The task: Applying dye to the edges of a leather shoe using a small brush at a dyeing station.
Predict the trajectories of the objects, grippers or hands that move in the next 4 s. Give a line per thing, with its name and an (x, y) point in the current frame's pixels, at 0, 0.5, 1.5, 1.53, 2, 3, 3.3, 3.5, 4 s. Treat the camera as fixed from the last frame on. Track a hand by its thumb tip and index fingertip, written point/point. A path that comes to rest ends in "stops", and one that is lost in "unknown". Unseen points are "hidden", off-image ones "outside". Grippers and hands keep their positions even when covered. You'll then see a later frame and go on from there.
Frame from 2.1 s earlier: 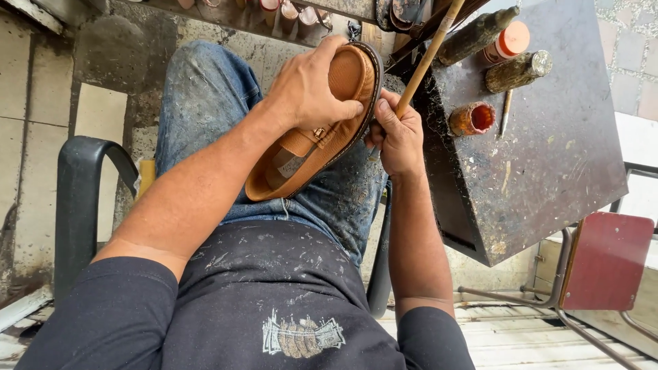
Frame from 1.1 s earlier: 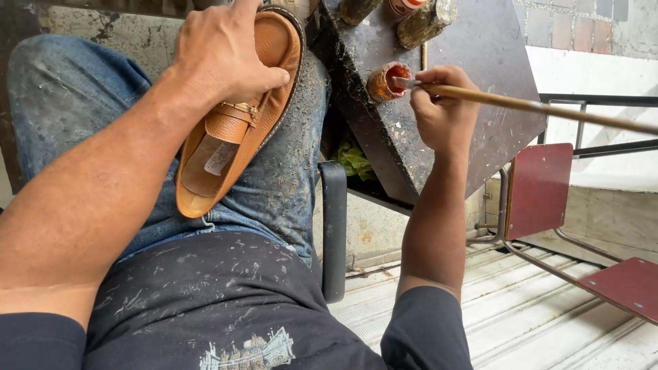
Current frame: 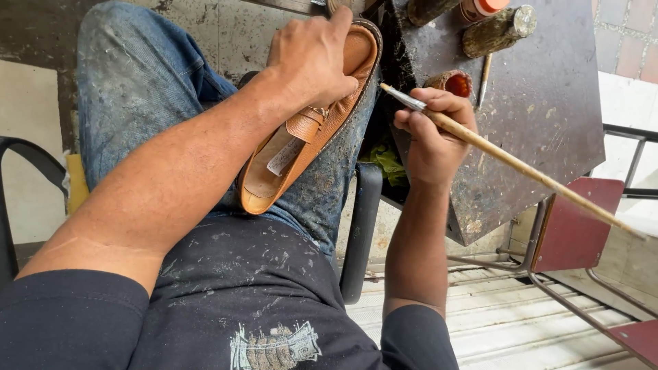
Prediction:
tan leather loafer: (311, 121) (309, 123) (307, 123) (307, 125) (307, 121) (303, 116) (270, 82) (188, 57) outside
long wooden-handled brush: (514, 162) (510, 137) (501, 131) (502, 142) (507, 129) (589, 124) (606, 101) (612, 134) (465, 137)
left hand: (351, 81)/(337, 27) (355, 83)/(338, 29) (349, 83)/(334, 29) (349, 83)/(334, 29) (350, 84)/(333, 27) (316, 124)/(304, 21) (290, 96)/outside (217, 66)/outside (100, 10)/outside
right hand: (411, 113)/(432, 106) (391, 82)/(403, 86) (371, 104)/(379, 109) (375, 99)/(382, 103) (390, 56)/(398, 56) (478, 96)/(484, 92) (482, 87)/(492, 82) (495, 98)/(512, 98) (438, 82)/(437, 91)

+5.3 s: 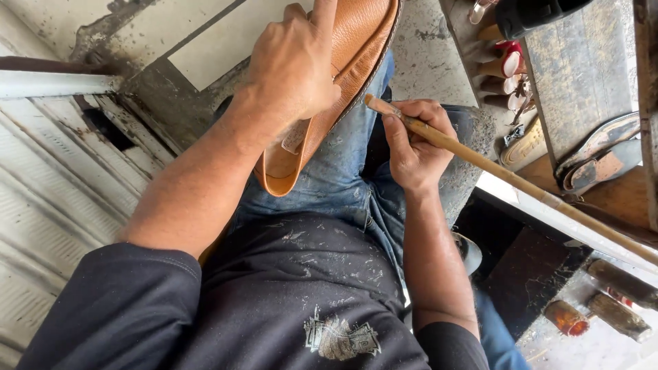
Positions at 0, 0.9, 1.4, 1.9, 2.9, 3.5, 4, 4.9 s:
tan leather loafer: (327, 98) (322, 97) (318, 127) (327, 120) (449, 174) (503, 232) (490, 223) (486, 210)
long wooden-handled brush: (509, 179) (480, 182) (473, 208) (472, 184) (603, 326) outside outside outside
left hand: (323, 83)/outside (327, 85)/(323, 1) (324, 134)/(325, 34) (333, 135)/(336, 39) (446, 186)/(498, 118) (502, 248)/(542, 206) (491, 227)/(532, 190) (485, 227)/(507, 177)
right hand: (390, 114)/(400, 114) (366, 99)/(373, 106) (369, 136)/(373, 138) (392, 104)/(398, 108) (516, 205)/(529, 216) (545, 281)/(549, 287) (540, 264)/(541, 275) (594, 346)/(603, 348)

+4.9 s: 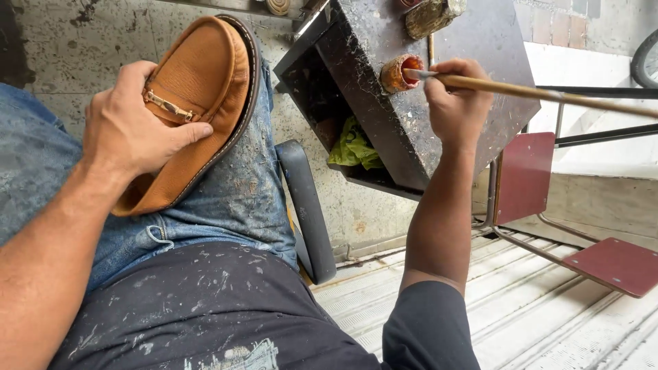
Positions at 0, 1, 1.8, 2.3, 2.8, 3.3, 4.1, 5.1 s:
tan leather loafer: (185, 113) (225, 90) (230, 82) stops
long wooden-handled brush: (533, 92) (416, 122) (360, 100) (353, 104) (371, 135) (365, 168) (379, 149) (360, 120)
left hand: (206, 126)/(148, 67) (228, 96)/(171, 30) (226, 92)/(185, 39) (224, 93)/(192, 43) (229, 95)/(185, 34) stops
right hand: (431, 77)/(434, 70) (363, 104)/(361, 104) (255, 108)/(256, 106) (243, 118)/(248, 116) (247, 112)/(255, 116) (243, 118)/(249, 125) (263, 131)/(271, 136) (249, 115)/(264, 124)

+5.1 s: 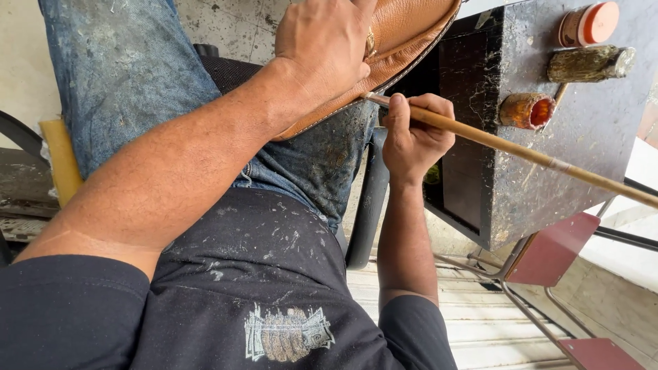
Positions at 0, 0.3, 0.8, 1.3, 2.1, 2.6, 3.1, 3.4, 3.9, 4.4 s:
tan leather loafer: (375, 53) (376, 52) (377, 55) (370, 54) (325, 81) (324, 114) (339, 119) (333, 114) (353, 121) (347, 111)
long wooden-handled brush: (512, 149) (506, 140) (533, 162) (594, 111) (454, 24) (565, 52) (412, 129) (422, 112) (438, 135) (448, 129)
left hand: (368, 64)/outside (368, 64)/outside (372, 69)/outside (371, 71)/outside (317, 77)/outside (351, 67)/outside (386, 54)/outside (371, 91)/(382, 6) (376, 125)/(373, 70) (299, 118)/(290, 102)
right hand: (396, 96)/(407, 110) (390, 94)/(404, 106) (426, 83)/(435, 98) (495, 21)/(508, 29) (346, 87)/(348, 82) (463, 65)/(428, 64) (398, 79)/(460, 55) (406, 68)/(451, 73) (421, 91)/(471, 95) (444, 87)/(492, 86)

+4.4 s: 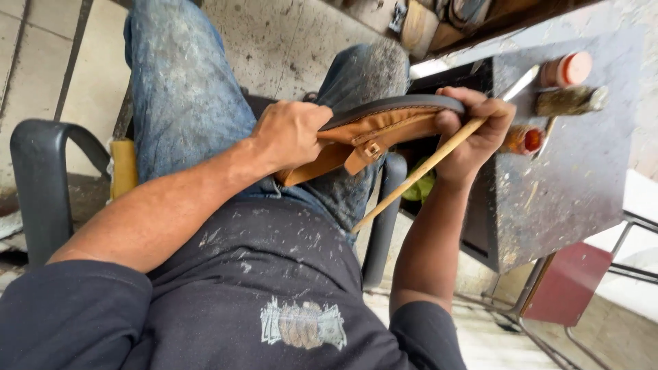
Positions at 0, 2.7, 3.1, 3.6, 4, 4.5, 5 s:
tan leather loafer: (365, 136) hidden (590, 214) stops
long wooden-handled brush: (447, 149) hidden hidden (515, 92) (470, 116) (461, 116) (438, 96)
tan leather loafer: hidden hidden outside (402, 72) (371, 121) (367, 123) (356, 124)
right hand: (442, 116)/(479, 115) outside outside (446, 104)/(466, 83) (402, 132)/(411, 110) (407, 133)/(414, 111) (397, 106)/(409, 92)

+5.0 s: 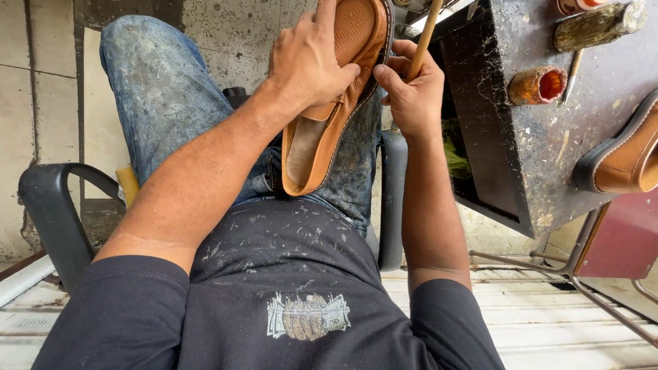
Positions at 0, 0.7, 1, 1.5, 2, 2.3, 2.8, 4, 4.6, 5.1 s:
long wooden-handled brush: (424, 43) (481, 73) outside outside outside (638, 139) (555, 142) (513, 155) (504, 161) (492, 164)
tan leather loafer: (337, 98) (345, 105) (341, 102) (349, 101) (346, 101) (344, 100) (350, 103) (349, 107) stops
left hand: (358, 69)/outside (355, 71)/outside (369, 72)/(339, 2) (377, 72)/(339, 11) (375, 73)/(334, 14) (375, 73)/(335, 11) (368, 74)/(344, 19) (369, 71)/(344, 3) stops
right hand: (377, 67)/(390, 47) (433, 69)/(429, 78) outside/(630, 117) (588, 88)/(595, 81) (605, 95)/(621, 93) (594, 109)/(608, 107) (491, 101)/(494, 98) (392, 75)/(406, 87) (400, 69)/(412, 81) (393, 65)/(402, 80)

